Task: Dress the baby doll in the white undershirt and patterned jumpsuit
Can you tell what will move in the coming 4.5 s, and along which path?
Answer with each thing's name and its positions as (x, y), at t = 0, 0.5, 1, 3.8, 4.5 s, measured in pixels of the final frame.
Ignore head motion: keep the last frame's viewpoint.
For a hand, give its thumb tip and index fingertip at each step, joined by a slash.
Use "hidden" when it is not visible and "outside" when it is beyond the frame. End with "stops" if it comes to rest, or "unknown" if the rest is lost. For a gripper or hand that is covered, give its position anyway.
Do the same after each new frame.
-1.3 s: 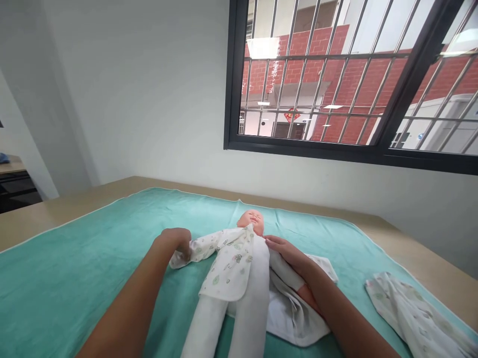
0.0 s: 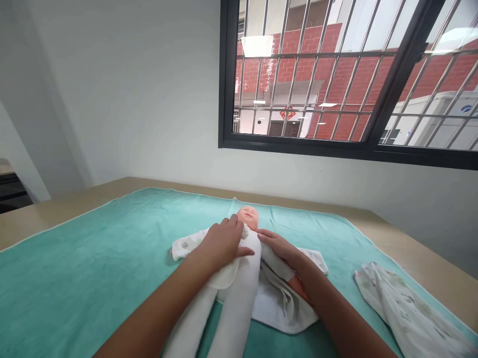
baby doll: (242, 265) (242, 261) (243, 245) (231, 256) (231, 256)
white patterned baby shirt: (230, 266) (233, 245) (236, 241) (250, 256) (244, 257)
left hand: (251, 251)/(241, 237) (226, 280)/(219, 291) (265, 286)/(259, 291) (243, 218)/(246, 214) (231, 227)/(235, 226)
right hand: (262, 235)/(254, 236) (262, 237)/(254, 240) (273, 243)/(269, 249) (245, 315)/(228, 300) (237, 306)/(239, 310)

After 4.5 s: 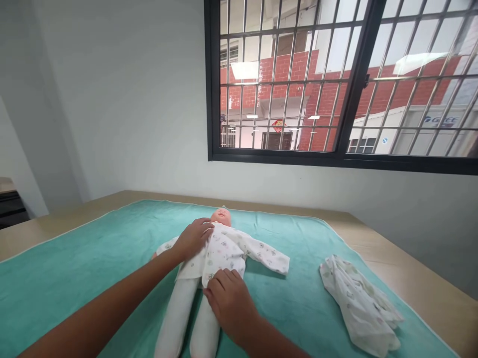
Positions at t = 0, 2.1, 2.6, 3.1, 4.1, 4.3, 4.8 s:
white patterned baby shirt: (220, 253) (213, 246) stops
white patterned baby pants: (360, 302) (201, 291) (203, 310) (178, 311) hidden hidden outside
right hand: (208, 289)/(210, 293) (210, 312)/(214, 316) (223, 278)/(226, 291) outside unknown

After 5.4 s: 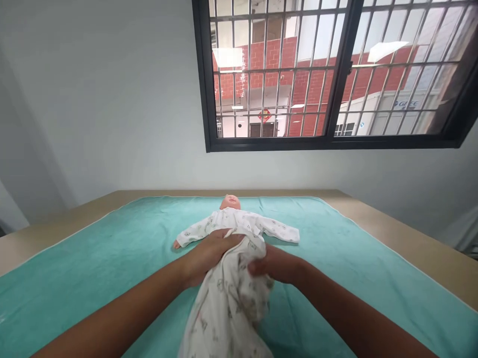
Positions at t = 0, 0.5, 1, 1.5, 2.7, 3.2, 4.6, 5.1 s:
white patterned baby pants: (228, 303) (237, 290) (242, 299) (254, 295) (251, 315) (242, 325) (238, 319) outside
left hand: (246, 239)/(248, 247) (244, 241)/(254, 236) (259, 258)/(265, 261) (247, 295)/(261, 281) (244, 266)/(251, 250) (251, 263)/(255, 262) (258, 303)/(258, 281) (233, 346)/(252, 312)
right hand: (250, 272)/(233, 256) (262, 275)/(248, 277) (261, 258)/(248, 242) (273, 265)/(273, 255) (272, 282)/(246, 280) (285, 325)/(242, 302) (251, 283)/(252, 288) (229, 332)/(223, 296)

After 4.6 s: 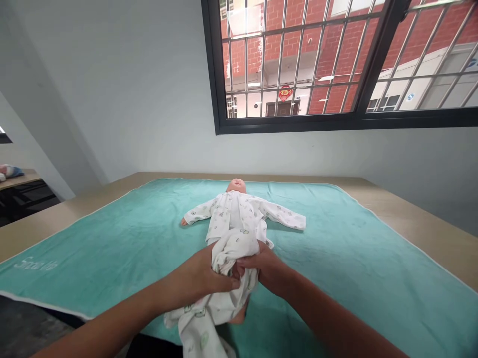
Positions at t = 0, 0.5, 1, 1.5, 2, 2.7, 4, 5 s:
white patterned baby pants: (220, 293) (200, 327) (223, 328) (215, 315) (227, 308) (225, 274) (212, 263) (209, 263)
left hand: (240, 282)/(245, 262) (209, 315)/(234, 289) (231, 320)/(236, 304) (225, 305)/(239, 279) (239, 290)/(235, 274) (210, 230)/(210, 233) (207, 229)/(210, 220) (203, 236)/(209, 229)
right hand: (238, 263)/(240, 268) (212, 302)/(211, 271) (244, 315)/(244, 307) (249, 304)/(247, 283) (255, 285)/(253, 271) (274, 276)/(269, 269) (215, 243)/(213, 239) (211, 235)/(207, 231)

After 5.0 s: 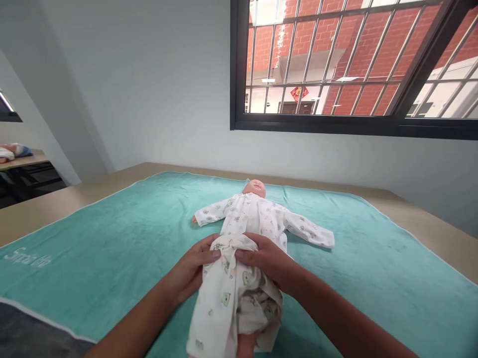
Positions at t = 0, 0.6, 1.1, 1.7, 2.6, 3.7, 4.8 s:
white patterned baby pants: (233, 293) (234, 293) (234, 302) (237, 310) (239, 308) (235, 315) (199, 333)
left hand: (224, 254)/(230, 244) (228, 266)/(240, 247) (222, 263)/(230, 251) (238, 275)/(248, 261) (228, 280)/(232, 259) (225, 290)/(213, 269) (197, 317)/(191, 320)
right hand: (236, 256)/(228, 246) (245, 243)/(235, 239) (230, 284)/(222, 276) (234, 267)/(223, 263) (227, 285)/(223, 271) (233, 299)/(226, 282) (208, 326)/(216, 307)

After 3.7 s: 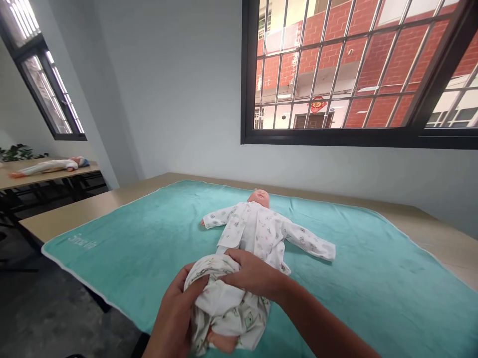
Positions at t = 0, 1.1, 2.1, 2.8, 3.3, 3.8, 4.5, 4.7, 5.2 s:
white patterned baby shirt: (252, 231) (252, 231) (252, 231) (252, 231) (252, 231) (251, 224) (273, 236) (269, 235) (257, 229)
white patterned baby pants: (226, 302) (196, 315) (180, 312) (203, 293) (202, 285) (219, 277) (219, 277) (219, 277) (209, 288)
left hand: (215, 271)/(210, 258) (194, 294)/(190, 297) unknown
right hand: (222, 283)/(219, 271) (201, 303)/(210, 291) (201, 321)/(202, 293) (213, 300)/(201, 283) (214, 296)/(212, 274) (250, 240)/(253, 237) (319, 237)/(325, 249) (305, 239)/(309, 243) (230, 295)/(233, 288)

